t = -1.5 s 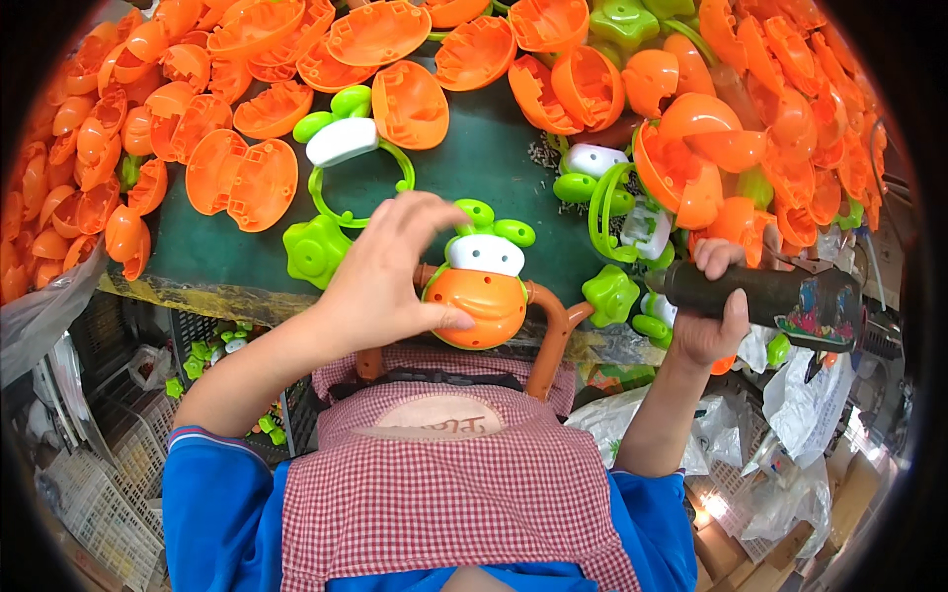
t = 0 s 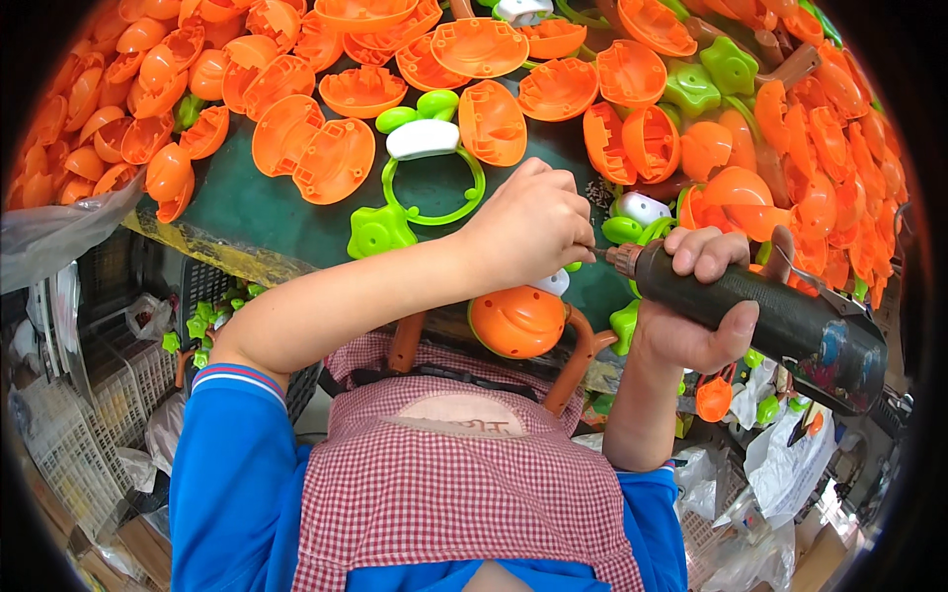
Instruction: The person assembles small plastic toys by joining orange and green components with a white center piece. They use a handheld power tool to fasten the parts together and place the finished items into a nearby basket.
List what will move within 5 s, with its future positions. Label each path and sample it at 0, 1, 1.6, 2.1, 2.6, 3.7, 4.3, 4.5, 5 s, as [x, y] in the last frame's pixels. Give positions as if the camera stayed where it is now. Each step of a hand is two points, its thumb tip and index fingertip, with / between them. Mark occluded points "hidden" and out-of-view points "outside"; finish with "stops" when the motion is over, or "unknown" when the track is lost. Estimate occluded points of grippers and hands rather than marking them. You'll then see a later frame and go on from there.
black electric screwdriver: [755, 315] [728, 331] [686, 280] [746, 341] [715, 365] [681, 293] [714, 304] [757, 340] [763, 301]
toy body with green ring, white eyes and two brown handles: [521, 300] [526, 296] [525, 297] [521, 313] [530, 301] [533, 294] [535, 296] [531, 297] [551, 300]
orange dome shell: [518, 321] [526, 317] [524, 321] [514, 331] [524, 320] [529, 315] [530, 316] [525, 316] [550, 329]
left hand: [579, 260]/[579, 247] [535, 335]/[495, 221] [539, 340]/[497, 229] [504, 366]/[503, 226] [530, 348]/[505, 219] [539, 334]/[515, 216] [543, 336]/[512, 221] [522, 335]/[531, 223] [513, 359]/[561, 281]
right hand: [757, 331]/[782, 217] [653, 338]/[682, 193] [599, 331]/[590, 199] [755, 385]/[779, 254] [681, 438]/[704, 251] [661, 365]/[645, 236] [732, 386]/[701, 189] [779, 404]/[783, 234] [679, 337]/[738, 308]

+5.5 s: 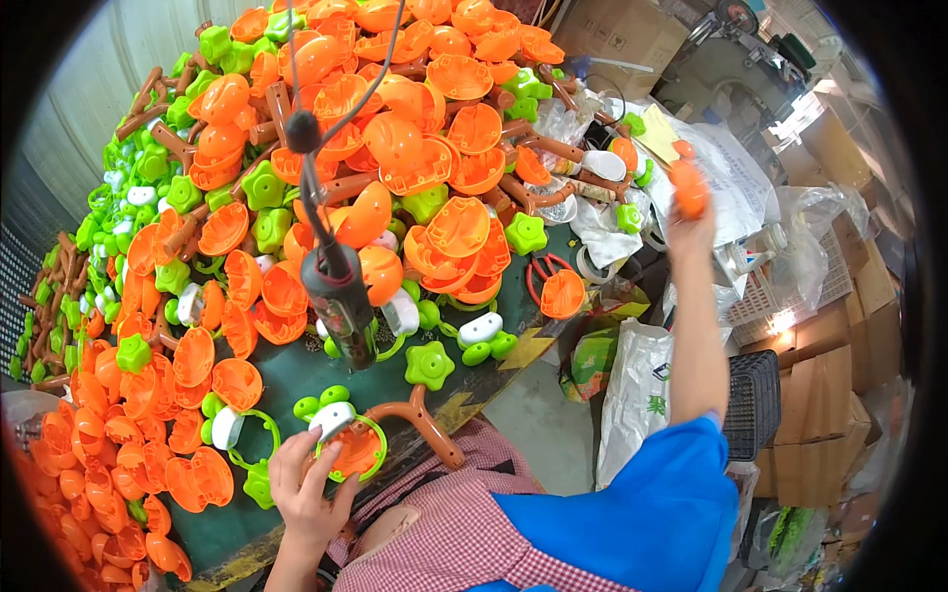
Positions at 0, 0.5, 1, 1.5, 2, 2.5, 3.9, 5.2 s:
black electric screwdriver: [341, 300] [341, 300] [353, 304] [368, 311] [384, 287] [322, 288] [350, 291] [350, 291]
orange dome shell: [237, 383] [237, 383] [237, 383] [237, 383] [237, 383] [237, 383] [307, 433] [367, 447]
left hand: [350, 476]/[335, 448] [351, 463]/[338, 437] [348, 440]/[337, 422] [354, 384]/[343, 372] [333, 390]/[328, 385] [300, 398]/[291, 372] [271, 415]/[276, 390] [374, 478]/[311, 426]
right hand: [708, 192]/[694, 181] [555, 255]/[536, 192] [350, 342]/[341, 268] [361, 322]/[356, 264] [322, 354]/[324, 335] [284, 344]/[302, 296] [305, 437]/[282, 410] [391, 467]/[347, 430]

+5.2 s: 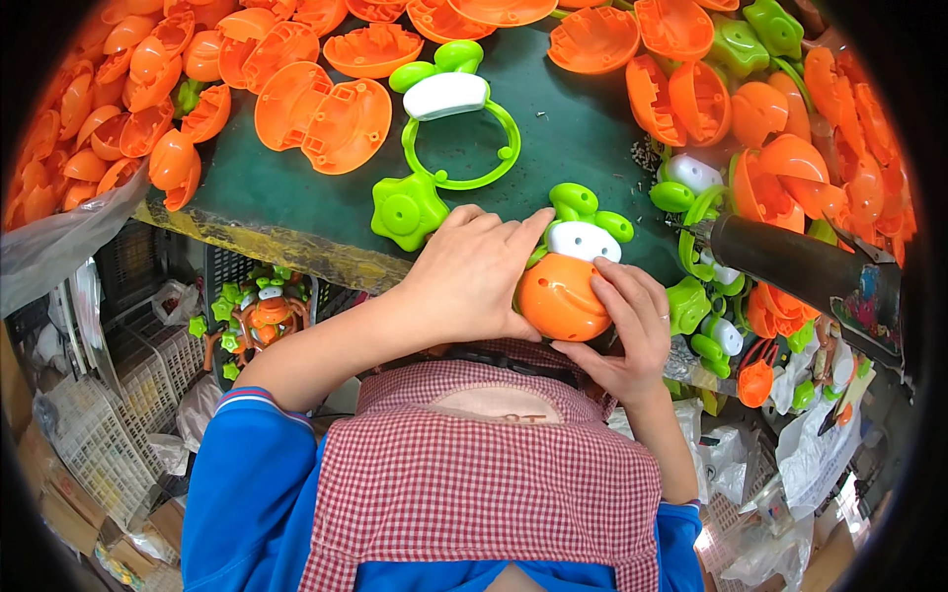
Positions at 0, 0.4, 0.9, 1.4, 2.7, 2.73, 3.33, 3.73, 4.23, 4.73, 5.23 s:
black electric screwdriver: [800, 269] [800, 269] [796, 282] [787, 340] [748, 256] [748, 250] [825, 335] [811, 395] [779, 413] [789, 434] [779, 417]
toy body with green ring, white eyes and two brown handles: [570, 275] [578, 279] [578, 277] [579, 278] [580, 276] [581, 276] [579, 279] [577, 309] [583, 280] stops
orange dome shell: [564, 297] [573, 299] [571, 298] [573, 299] [576, 300] [577, 300] [572, 301] [573, 320] [579, 300] [599, 280] [580, 299]
left hand: [529, 326]/[544, 211] [559, 342]/[591, 269] [554, 340]/[578, 266] [560, 342]/[573, 259] [568, 333]/[577, 262] [567, 335]/[577, 263] [587, 291]/[600, 238] [603, 303]/[614, 278] [575, 326]/[606, 275] [604, 329]/[607, 298] [570, 329]/[607, 277]
right hand: [560, 340]/[591, 277] [602, 339]/[634, 301] [775, 288]/[792, 174] [770, 402]/[802, 199] [691, 347]/[642, 152] [713, 361]/[670, 148] [821, 353]/[840, 222] [805, 483]/[868, 301] [740, 458]/[789, 292] [761, 525]/[854, 343] [750, 471]/[807, 304]

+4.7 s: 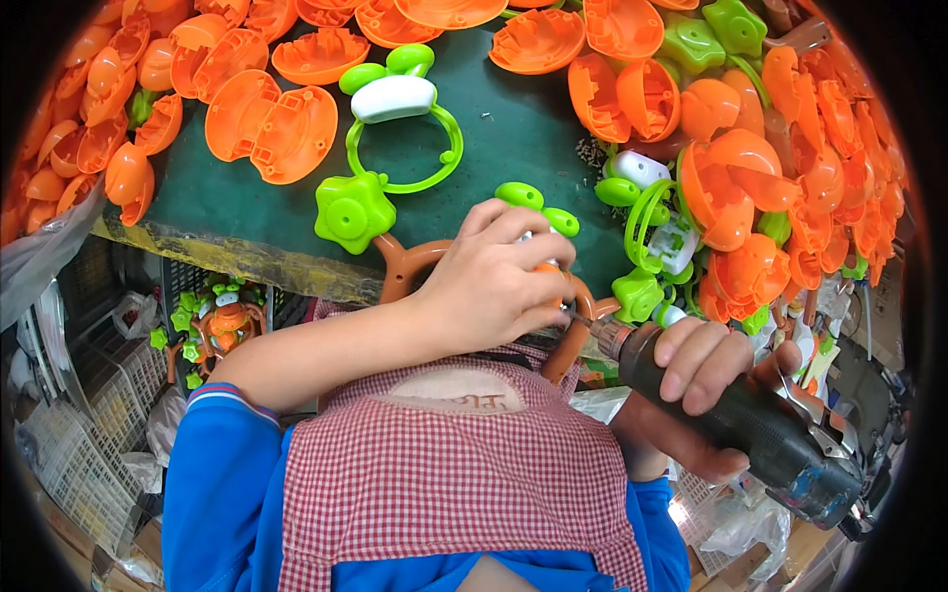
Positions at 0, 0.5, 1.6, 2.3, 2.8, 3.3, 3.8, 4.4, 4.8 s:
black electric screwdriver: [741, 419] [727, 404] [735, 239] [734, 415] [664, 456] [667, 434] [729, 182] [788, 257] [779, 304]
orange dome shell: [545, 275] [527, 294] [532, 287] [534, 292] [531, 288] [531, 287] [523, 286] stops
left hand: [552, 322]/[554, 293] [519, 322]/[553, 272] [538, 302]/[556, 253] [525, 322]/[563, 266] [509, 315]/[552, 263] [511, 320]/[550, 267] [551, 208]/[555, 180] [577, 178]/[574, 168] [555, 227]/[555, 209]
right hand: [719, 505]/[805, 333] [701, 456]/[754, 297] [690, 217]/[724, 140] [719, 511]/[809, 316] [578, 490]/[617, 359] [578, 454]/[563, 351] [686, 157]/[719, 104] [790, 258]/[798, 159] [786, 368]/[809, 202]

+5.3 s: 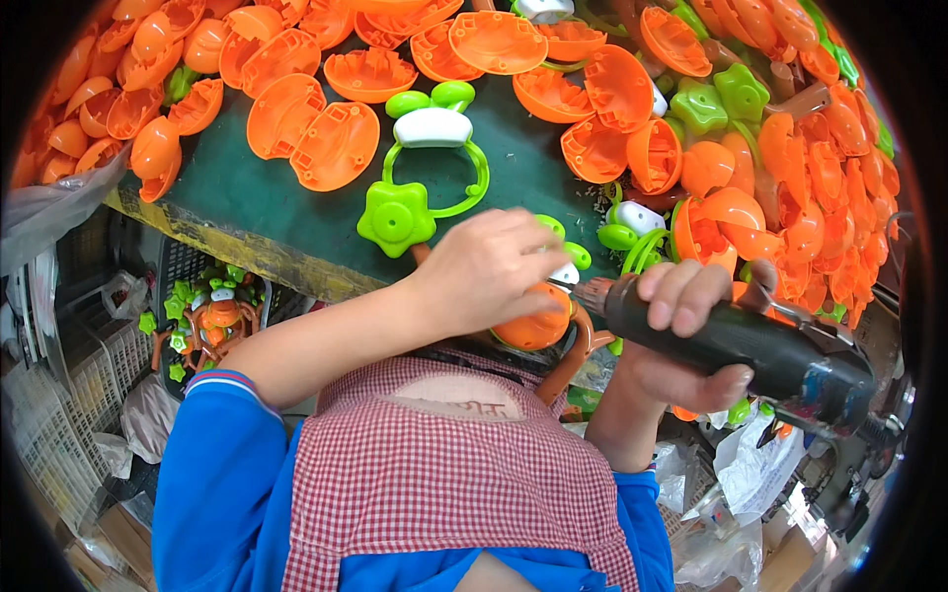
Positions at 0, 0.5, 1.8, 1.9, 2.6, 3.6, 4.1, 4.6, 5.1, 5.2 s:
black electric screwdriver: [738, 345] [669, 371] [753, 457] [752, 431] hidden [747, 386] [755, 367] stops
toy body with green ring, white eyes and two brown handles: [536, 296] [540, 287] [464, 194] [328, 196] [180, 359] hidden hidden hidden hidden hidden
orange dome shell: [530, 317] [532, 307] [462, 209] [335, 215] [184, 359] hidden hidden hidden hidden hidden
brown branch handle with green star: hidden hidden hidden hidden hidden hidden [830, 114] [824, 96] [587, 336] [587, 357]
left hand: [546, 313]/[555, 257] [531, 326]/[509, 258] [398, 177]/[399, 205] [197, 242]/[259, 215] [191, 281]/[187, 269] outside [441, 305]/[462, 301] [455, 322]/[457, 314] [447, 336]/[450, 329] [446, 334]/[453, 327]
right hand: [742, 419]/[767, 250] [586, 401]/[608, 234] [759, 493]/[792, 418] [756, 456]/[755, 412] [775, 363]/[760, 350] [723, 369]/[730, 375] [799, 144]/[834, 149] [871, 138]/[860, 140] [570, 402]/[564, 355] [553, 392]/[565, 357]

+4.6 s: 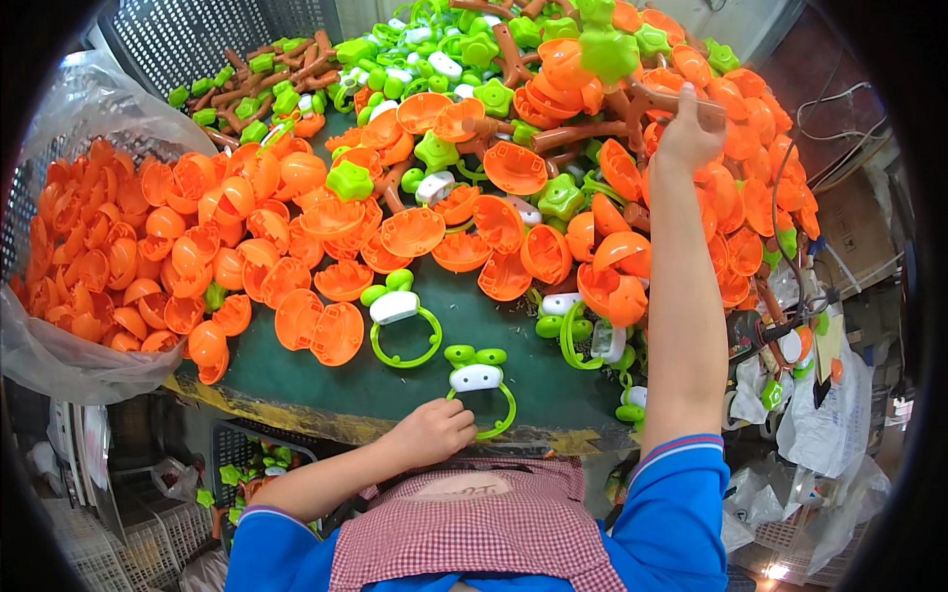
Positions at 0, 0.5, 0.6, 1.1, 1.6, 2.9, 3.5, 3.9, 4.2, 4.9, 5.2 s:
green ring with white eyes: [478, 395] [471, 397] [470, 396] [464, 407] [473, 420] [483, 402] [493, 406] [500, 414] [494, 390] [488, 392] [487, 397]
brown branch handle with green star: [640, 98] [550, 404] [569, 424] [567, 408] [550, 432] [549, 399] stops
brown branch handle with green star: hidden hidden hidden hidden hidden [322, 65] [322, 65] [326, 58] [255, 88] [380, 411] [376, 411]
brown branch handle with green star: [387, 185] [387, 185] [387, 185] [387, 185] [387, 185] [381, 163] [385, 180] stops
left hand: [464, 441]/[462, 434] [458, 451]/[458, 445] [456, 449]/[460, 443] [451, 463]/[461, 452] [449, 465]/[456, 458] [364, 160]/[379, 152] [328, 111]/[308, 78] [327, 77]/[326, 55] [250, 69]/[250, 67] [419, 422]/[427, 396] [420, 411]/[422, 388]
right hand: [685, 86]/[686, 97] [563, 460]/[551, 431] [557, 464]/[560, 435] [557, 444]/[571, 414] [543, 469]/[558, 430] [497, 442]/[489, 434] [499, 448]/[490, 437] [503, 456]/[492, 441] [500, 435]/[492, 427] [501, 441]/[496, 432] [504, 445]/[494, 438]

